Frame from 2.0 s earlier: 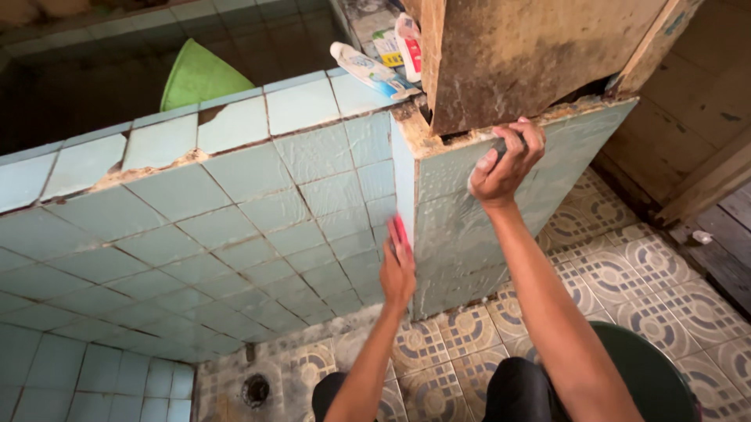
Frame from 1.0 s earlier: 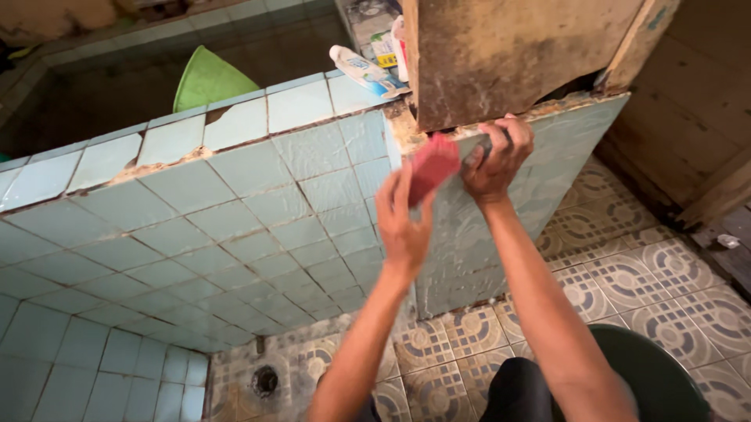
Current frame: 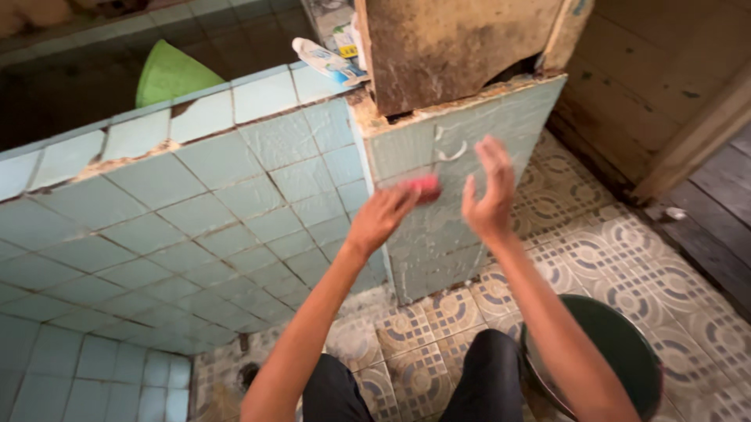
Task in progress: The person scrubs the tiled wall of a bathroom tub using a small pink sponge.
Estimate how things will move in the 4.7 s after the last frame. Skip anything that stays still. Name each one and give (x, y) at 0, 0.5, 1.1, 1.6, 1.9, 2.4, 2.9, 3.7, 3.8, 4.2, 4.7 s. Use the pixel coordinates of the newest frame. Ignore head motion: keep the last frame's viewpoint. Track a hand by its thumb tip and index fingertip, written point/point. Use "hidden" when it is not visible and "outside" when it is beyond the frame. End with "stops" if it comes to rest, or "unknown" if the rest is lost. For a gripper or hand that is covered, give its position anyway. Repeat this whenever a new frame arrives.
pink scrubbing sponge: (420, 190) (455, 124) (422, 171) (443, 144) (568, 108) (482, 153) (412, 203) (426, 197) (480, 173) (446, 189) (414, 137)
left hand: (397, 209)/(416, 187) (429, 156)/(446, 121) (405, 193)/(416, 164) (393, 124)/(380, 90) (384, 126)/(369, 101) (387, 126)/(370, 101) (389, 125)/(372, 100) (392, 127)/(373, 104) (393, 128)/(373, 105) (392, 127)/(372, 104) (397, 158)/(384, 116)
right hand: (470, 177)/(475, 148) (453, 167)/(477, 128) (424, 187)/(432, 165) (447, 158)/(468, 147) (540, 121)/(560, 114) (477, 171)/(496, 161) (417, 213)/(431, 192) (430, 209)/(444, 188) (471, 190)/(492, 174) (449, 201)/(463, 187) (423, 157)/(426, 124)

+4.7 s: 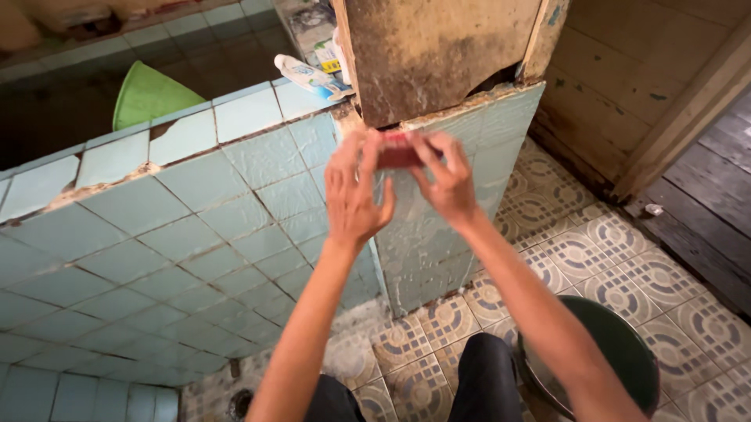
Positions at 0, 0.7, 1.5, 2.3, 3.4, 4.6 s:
pink scrubbing sponge: (401, 150) (379, 254) (390, 227) (424, 167) (454, 206) (463, 210)
left hand: (385, 172)/(369, 132) (374, 264)/(370, 252) (377, 248)/(374, 232) (412, 188)/(402, 171) (440, 220)/(433, 212) (442, 208)/(440, 190)
right hand: (411, 169)/(411, 136) (394, 254)/(381, 243) (400, 235)/(394, 222) (428, 182)/(433, 159) (464, 215)/(460, 200) (461, 225)/(473, 207)

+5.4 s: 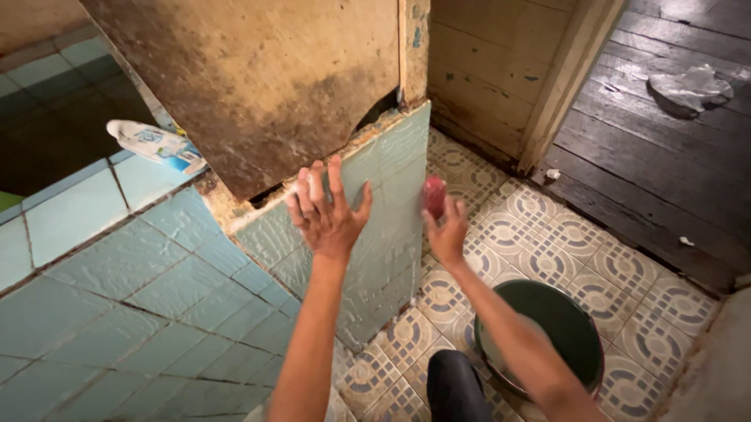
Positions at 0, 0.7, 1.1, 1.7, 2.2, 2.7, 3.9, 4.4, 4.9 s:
pink scrubbing sponge: (434, 196) (374, 259) (425, 223) (424, 193) (397, 165) (369, 165) (306, 275) (299, 251) (293, 251)
left hand: (364, 178)/(333, 158) (365, 175)/(333, 155) (366, 173)/(334, 153) (365, 177)/(333, 156) (358, 186)/(333, 160) (358, 193)/(333, 157) (299, 300)/(294, 281) (293, 279)/(290, 267) (285, 281)/(282, 264)
right hand: (421, 214)/(436, 200) (380, 268)/(384, 248) (414, 232)/(427, 216) (411, 209)/(427, 194) (398, 183)/(415, 159) (381, 173)/(401, 147) (318, 284)/(307, 272) (308, 261)/(297, 252) (303, 260)/(289, 251)

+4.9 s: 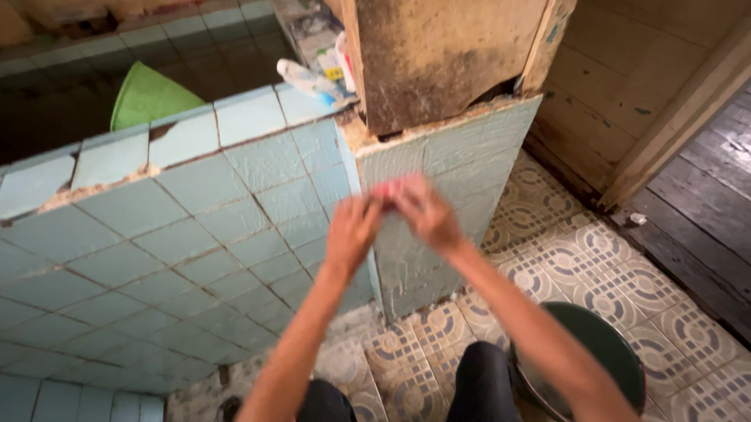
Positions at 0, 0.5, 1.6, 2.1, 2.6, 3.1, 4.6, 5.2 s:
pink scrubbing sponge: (391, 193) (392, 219) (423, 227) (500, 140) (473, 142) (415, 211) (386, 248) (439, 214)
left hand: (377, 217)/(380, 202) (382, 235)/(385, 223) (410, 240)/(417, 223) (414, 180)/(399, 146) (402, 183)/(389, 144) stops
right hand: (395, 205)/(390, 192) (399, 228)/(396, 213) (425, 239)/(428, 222) (479, 161)/(501, 142) (462, 163)/(490, 135) (420, 220)/(435, 201) (384, 257)/(401, 245) (435, 225)/(449, 217)

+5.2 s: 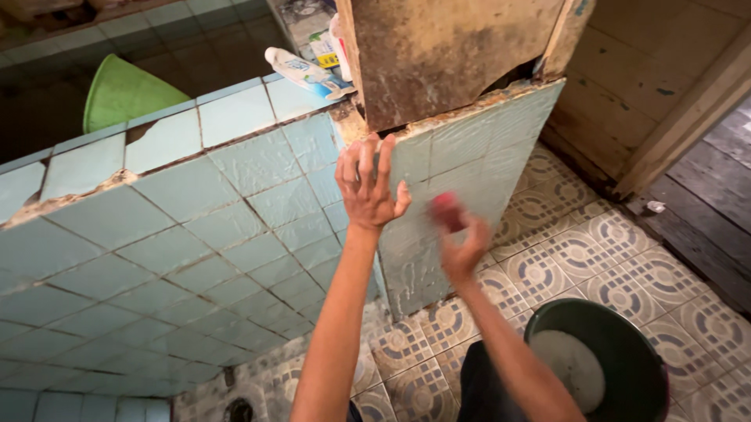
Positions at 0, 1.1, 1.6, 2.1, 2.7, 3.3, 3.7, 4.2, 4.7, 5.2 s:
pink scrubbing sponge: (446, 212) (401, 233) (398, 180) (387, 194) (388, 266) (393, 152) (391, 259) (436, 146) (430, 243) (486, 120)
left hand: (406, 180)/(389, 140) (414, 188)/(390, 143) (379, 205)/(385, 184) (372, 222)/(371, 200) (382, 280)/(380, 262) (377, 185)/(372, 153) (384, 276)/(382, 260) (419, 177)/(415, 147) (417, 254)/(423, 239) (454, 141)/(469, 110)
right hand: (442, 224)/(457, 216) (415, 230)/(404, 218) (406, 196)/(399, 176) (400, 207)/(391, 189) (400, 270)/(388, 257) (406, 168)/(404, 146) (405, 267)/(396, 249) (443, 162)/(450, 136) (437, 253)/(438, 234) (484, 142)/(502, 108)

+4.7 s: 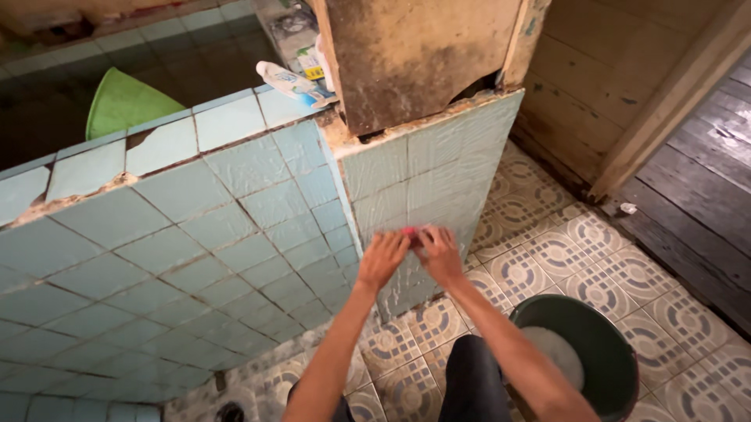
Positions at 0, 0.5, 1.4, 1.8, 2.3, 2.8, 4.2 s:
pink scrubbing sponge: (411, 237) (456, 117) (446, 149) (499, 119) (459, 170) (480, 177) (411, 229)
left hand: (399, 248)/(404, 234) (428, 137)/(440, 107) (450, 170)/(424, 120) (456, 172)/(424, 120) (457, 169)/(426, 118) (457, 168)/(425, 117) (455, 162)/(426, 114)
right hand: (417, 247)/(418, 228) (456, 138)/(470, 106) (445, 166)/(471, 149) (481, 142)/(504, 134) (450, 184)/(469, 177) (467, 190)/(486, 180) (400, 234)/(414, 225)

